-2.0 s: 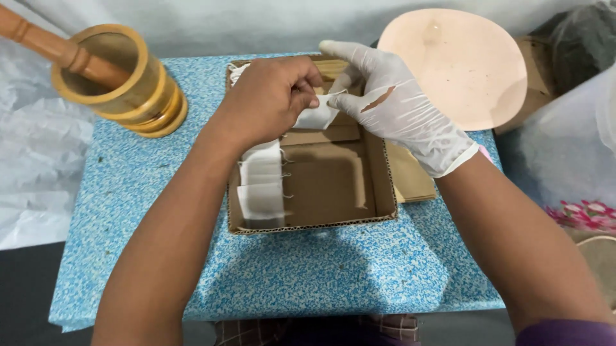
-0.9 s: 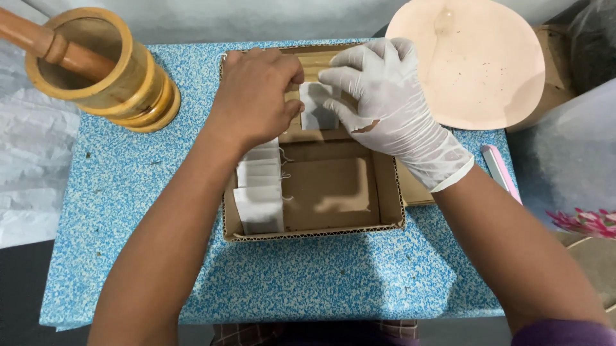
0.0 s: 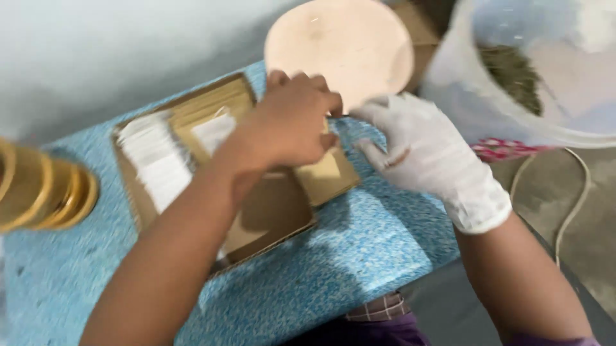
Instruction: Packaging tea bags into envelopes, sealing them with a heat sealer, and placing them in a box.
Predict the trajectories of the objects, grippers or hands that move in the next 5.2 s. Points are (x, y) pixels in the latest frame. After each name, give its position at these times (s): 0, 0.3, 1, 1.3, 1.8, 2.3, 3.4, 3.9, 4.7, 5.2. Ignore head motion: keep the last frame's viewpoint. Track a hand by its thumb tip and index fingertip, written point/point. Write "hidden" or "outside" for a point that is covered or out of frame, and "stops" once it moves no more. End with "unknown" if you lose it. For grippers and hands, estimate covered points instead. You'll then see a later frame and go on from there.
filled white tea bag: (216, 134) (216, 134) (216, 134) (216, 134) (216, 134) (216, 134) (196, 147) (194, 146) (195, 142) (199, 146)
pink heat sealer: (411, 160) (430, 163) (427, 156) (392, 135) (191, 138) (177, 112) (156, 115) (163, 122) (177, 128) (168, 133)
left hand: (339, 143)/(338, 117) (397, 160)/(419, 129) (381, 141)/(404, 125) (339, 141)/(358, 105) (203, 153)/(191, 119) (193, 148)/(172, 130) (171, 146)/(147, 131) (168, 147)/(142, 134) (175, 147)/(139, 133) (176, 150)/(143, 142)
right hand: (359, 144)/(351, 116) (410, 177)/(418, 141) (411, 169)/(423, 152) (378, 153)/(374, 109) (255, 128)/(229, 113) (216, 127)/(200, 96) (209, 115)/(193, 85) (215, 118)/(201, 92) (220, 122)/(209, 99) (208, 129)/(198, 104)

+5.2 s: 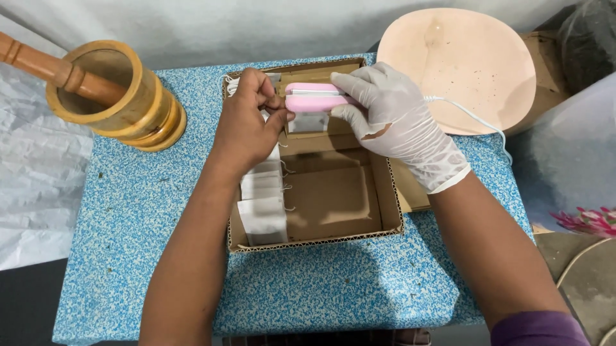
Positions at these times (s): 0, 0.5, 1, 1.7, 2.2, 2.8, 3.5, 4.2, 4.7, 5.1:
pink heat sealer: (328, 97) (318, 98) (319, 97) (319, 96) (319, 99) (317, 102) stops
left hand: (289, 115)/(268, 98) (284, 112)/(266, 99) (283, 113)/(267, 98) (284, 112)/(267, 97) (306, 123)/(278, 76) (306, 128)/(288, 83) (286, 118)/(276, 89) (305, 130)/(288, 91) (299, 115)/(292, 90) (302, 114)/(291, 98)
right hand: (334, 105)/(335, 77) (324, 105)/(324, 79) (325, 106)/(325, 79) (326, 103)/(325, 79) (323, 112)/(322, 86) (320, 113)/(319, 91) (322, 111)/(321, 79) (322, 110)/(321, 83) (319, 117)/(317, 71) (310, 130)/(316, 69)

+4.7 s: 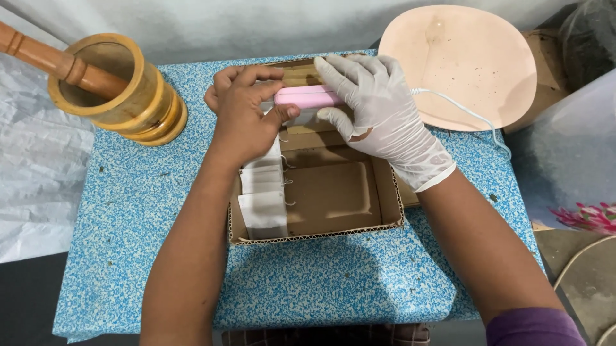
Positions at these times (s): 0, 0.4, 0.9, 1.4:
right hand: (321, 110)/(319, 63) (312, 123)/(319, 62) stops

